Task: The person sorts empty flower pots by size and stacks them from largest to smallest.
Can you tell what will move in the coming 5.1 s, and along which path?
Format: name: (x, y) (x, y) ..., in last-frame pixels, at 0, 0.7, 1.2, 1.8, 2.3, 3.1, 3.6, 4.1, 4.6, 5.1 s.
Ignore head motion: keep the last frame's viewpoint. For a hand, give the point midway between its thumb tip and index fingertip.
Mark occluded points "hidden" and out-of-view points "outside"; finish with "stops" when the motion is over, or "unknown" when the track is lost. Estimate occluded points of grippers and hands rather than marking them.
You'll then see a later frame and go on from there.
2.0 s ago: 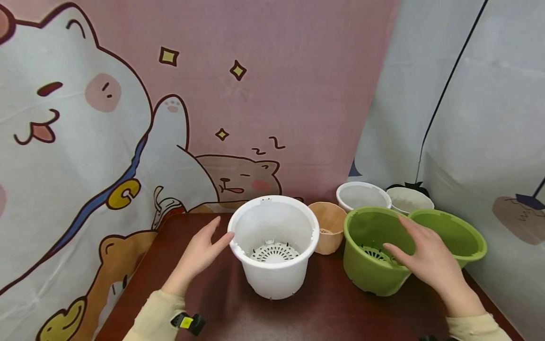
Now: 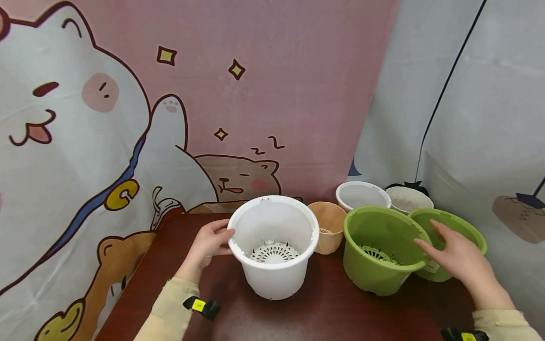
larger green plastic flower pot: (383, 250) (383, 250) (383, 250) (384, 250) (385, 252) (390, 251) (394, 234) (394, 216) (383, 196) (365, 182)
right hand: (432, 230) (437, 233) (433, 237) (433, 239) (433, 241) (441, 239) (449, 227) (451, 207) (436, 188) (420, 171)

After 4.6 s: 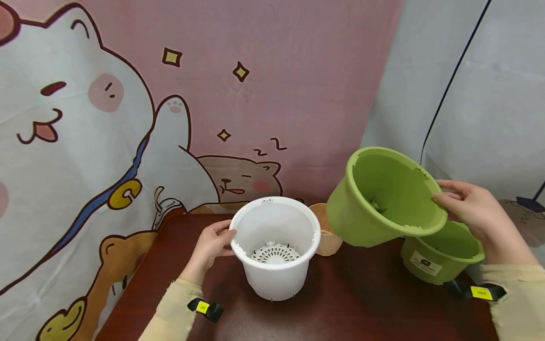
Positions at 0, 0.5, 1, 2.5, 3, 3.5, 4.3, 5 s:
larger green plastic flower pot: (385, 197) (367, 184) (344, 179) (293, 201) (286, 210) (281, 218) (277, 225) (275, 227)
right hand: (437, 190) (421, 173) (396, 165) (336, 181) (327, 191) (319, 198) (313, 203) (310, 206)

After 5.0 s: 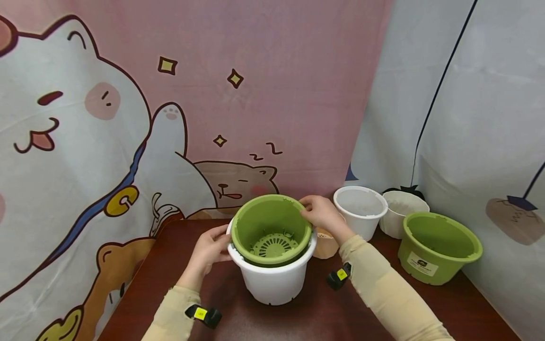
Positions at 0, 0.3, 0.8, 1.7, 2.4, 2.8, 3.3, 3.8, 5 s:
right hand: (306, 209) (306, 209) (305, 209) (304, 207) (299, 205) (304, 207) (310, 210) (322, 211) (368, 225)

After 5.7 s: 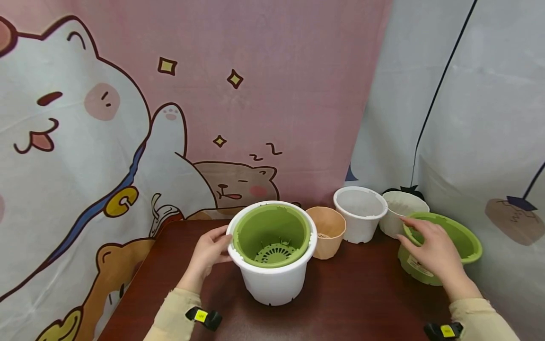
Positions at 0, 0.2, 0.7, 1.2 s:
right hand: (408, 229) (419, 229) (447, 228) (471, 231)

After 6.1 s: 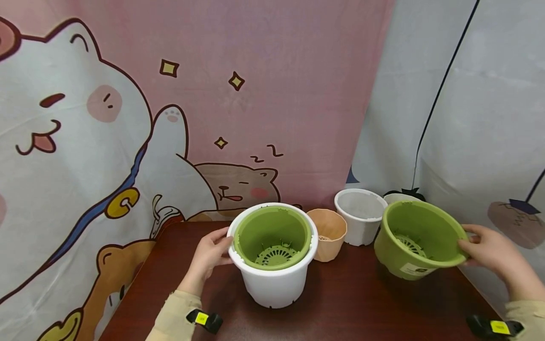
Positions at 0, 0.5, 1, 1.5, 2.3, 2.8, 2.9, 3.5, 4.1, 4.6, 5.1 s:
smaller green flower pot with label: (418, 240) (408, 227) (393, 217) (381, 211) (366, 199) (347, 193) (343, 191) (315, 189) (296, 200) (285, 214) (279, 223)
right hand: (469, 234) (456, 221) (440, 212) (425, 204) (409, 190) (388, 183) (384, 181) (354, 177) (333, 184) (319, 195) (309, 204)

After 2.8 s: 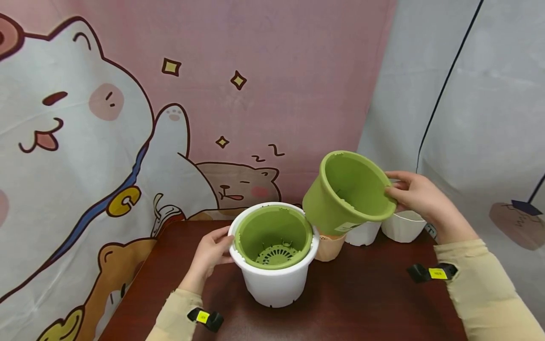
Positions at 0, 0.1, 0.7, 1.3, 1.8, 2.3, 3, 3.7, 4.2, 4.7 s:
smaller green flower pot with label: (348, 193) (344, 191) (316, 188) (297, 200) (286, 213) (280, 223) (275, 229) (273, 232) stops
right hand: (390, 183) (385, 182) (356, 177) (335, 184) (320, 194) (310, 204) (303, 210) stops

